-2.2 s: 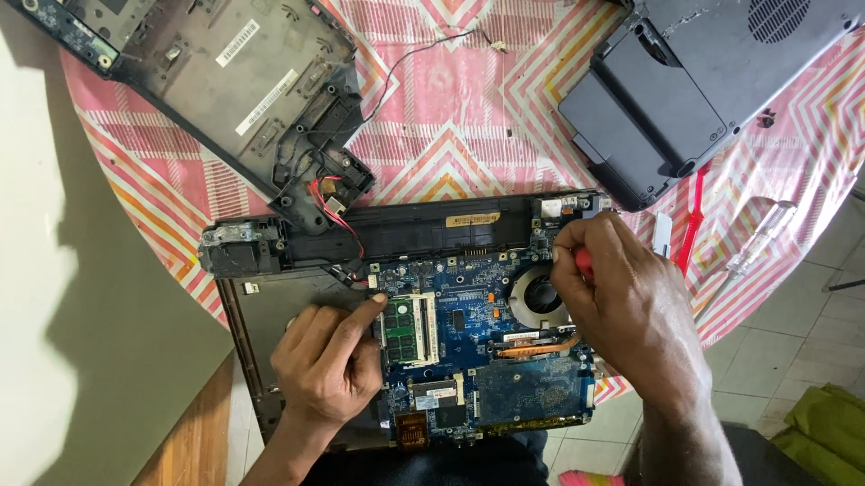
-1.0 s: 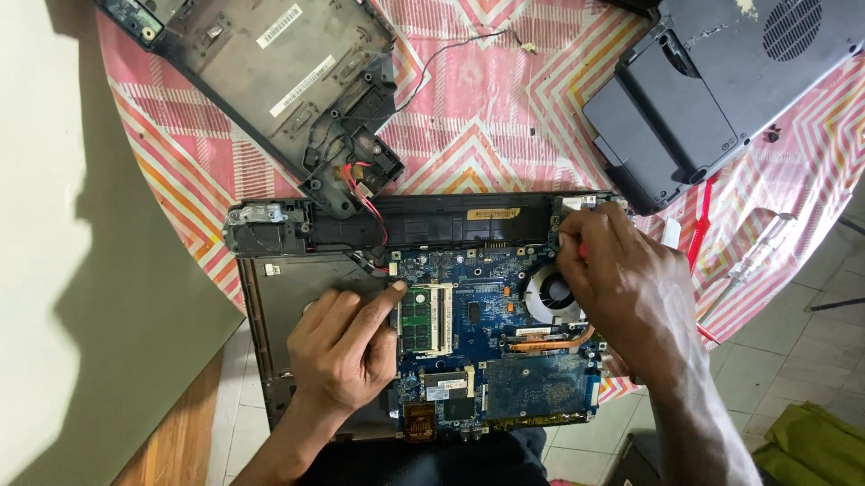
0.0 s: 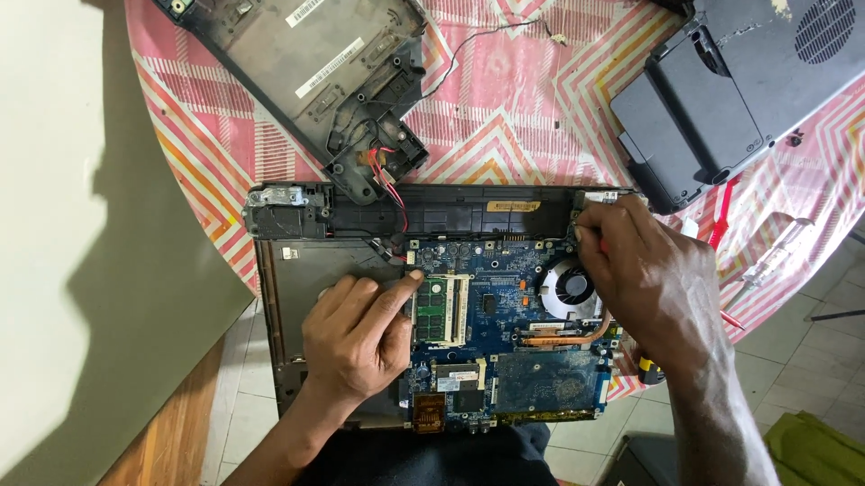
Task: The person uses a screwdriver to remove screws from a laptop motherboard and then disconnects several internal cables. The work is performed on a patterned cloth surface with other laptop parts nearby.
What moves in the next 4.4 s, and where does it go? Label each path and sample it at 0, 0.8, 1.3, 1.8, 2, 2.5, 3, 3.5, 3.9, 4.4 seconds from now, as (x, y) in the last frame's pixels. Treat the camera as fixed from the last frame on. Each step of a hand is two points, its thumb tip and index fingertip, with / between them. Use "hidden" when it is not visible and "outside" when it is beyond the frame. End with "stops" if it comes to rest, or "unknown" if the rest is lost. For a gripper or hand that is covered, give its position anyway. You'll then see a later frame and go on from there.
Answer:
red screwdriver with worn yellow-brown grip: (635, 263) (620, 252) (645, 258) (673, 271) (662, 294) (704, 406) (686, 419) (765, 305) (854, 398) (790, 431)
left hand: (397, 304)/(416, 275) (402, 307)/(418, 278) (400, 305)/(418, 279) (388, 303)/(421, 280) (384, 306)/(422, 281) (391, 304)/(420, 280) (382, 313)/(412, 279) (604, 383)/(620, 372) (608, 374)/(623, 365) (599, 357)/(606, 349)
right hand: (584, 223)/(588, 225) (589, 231)/(587, 224) (582, 230)/(581, 218) (593, 221)/(598, 232) (626, 253)/(629, 267) (677, 384)/(681, 378) (664, 394)/(661, 382) (766, 277)/(767, 282) (821, 356)/(830, 371) (804, 470)/outside

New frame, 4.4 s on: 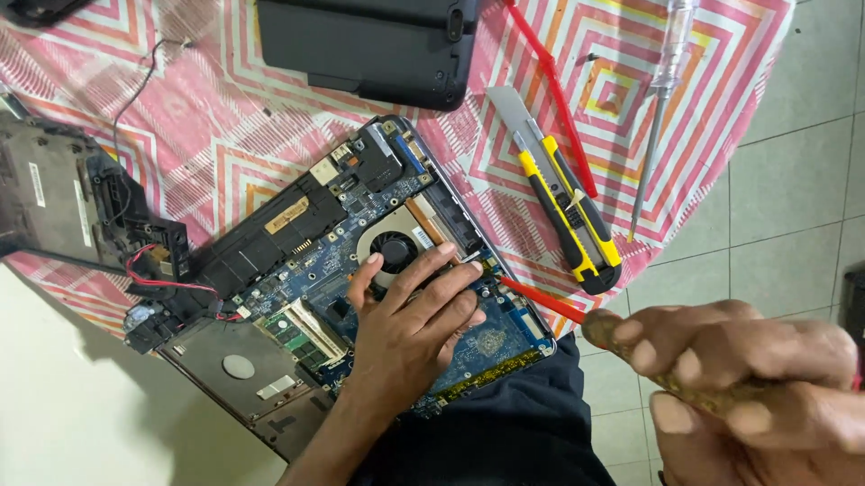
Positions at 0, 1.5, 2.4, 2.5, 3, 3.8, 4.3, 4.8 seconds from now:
red screwdriver with worn yellow-brown grip: (635, 348) (617, 360) (587, 382) (593, 380) (663, 346) (581, 423) (691, 476) outside
left hand: (480, 308)/(479, 297) (464, 307)/(473, 304) (455, 309)/(467, 297) (458, 309)/(467, 298) (455, 314)/(470, 296) (460, 319)/(463, 307) (510, 381)/(527, 368) (527, 400)/(533, 385)
right hand: (674, 399)/(743, 419) (664, 425)/(717, 460) (598, 484)/(591, 429) (618, 460)/(615, 420) (809, 483)/(785, 360) outside outside outside

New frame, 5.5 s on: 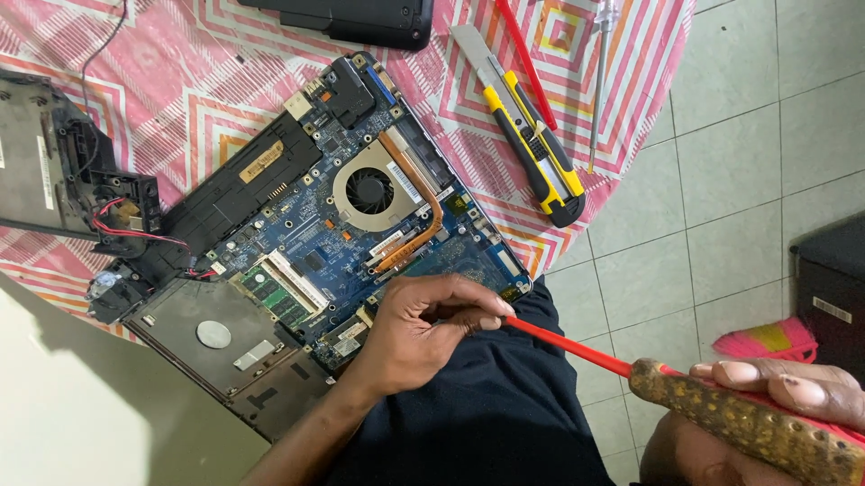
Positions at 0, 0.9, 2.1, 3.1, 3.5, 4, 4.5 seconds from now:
red screwdriver with worn yellow-brown grip: (662, 385) (654, 373) (643, 353) (590, 296) (571, 300) (569, 290) (564, 291)
left hand: (496, 316)/(505, 310) (490, 317)/(497, 301) (484, 300)/(495, 286) (532, 298)/(557, 276) (548, 299)/(574, 269) (540, 298)/(574, 272) (527, 279)/(571, 258)
right hand: (775, 428)/(786, 386) (786, 413)/(777, 372) (738, 419)/(747, 344) (581, 301)/(578, 268) (547, 299)/(552, 270) (540, 293)/(546, 275) (535, 296)/(546, 275)

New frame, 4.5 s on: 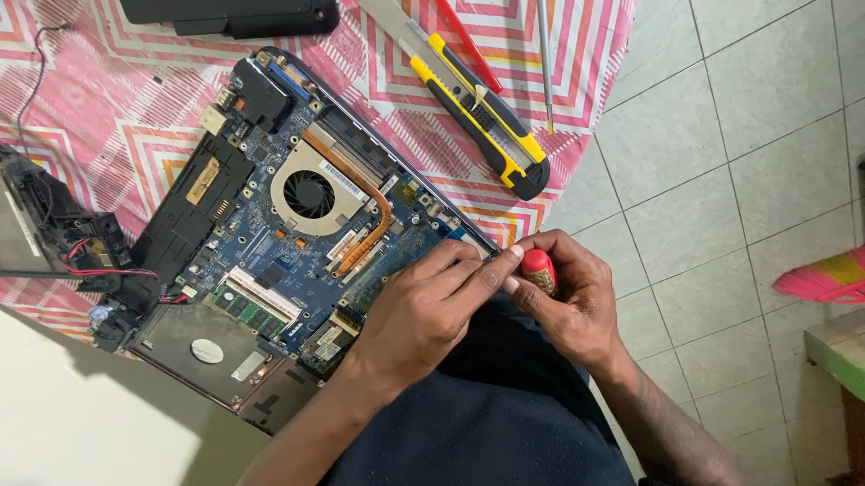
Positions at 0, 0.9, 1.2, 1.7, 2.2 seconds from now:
left hand: (481, 270)/(521, 243) (481, 272)/(500, 244) (477, 272)/(495, 244) (474, 277)/(492, 247) (470, 283)/(487, 251)
right hand: (506, 282)/(517, 257) (495, 274)/(507, 257) (491, 270)/(504, 255) (490, 275)/(506, 255) (495, 287)/(512, 260)

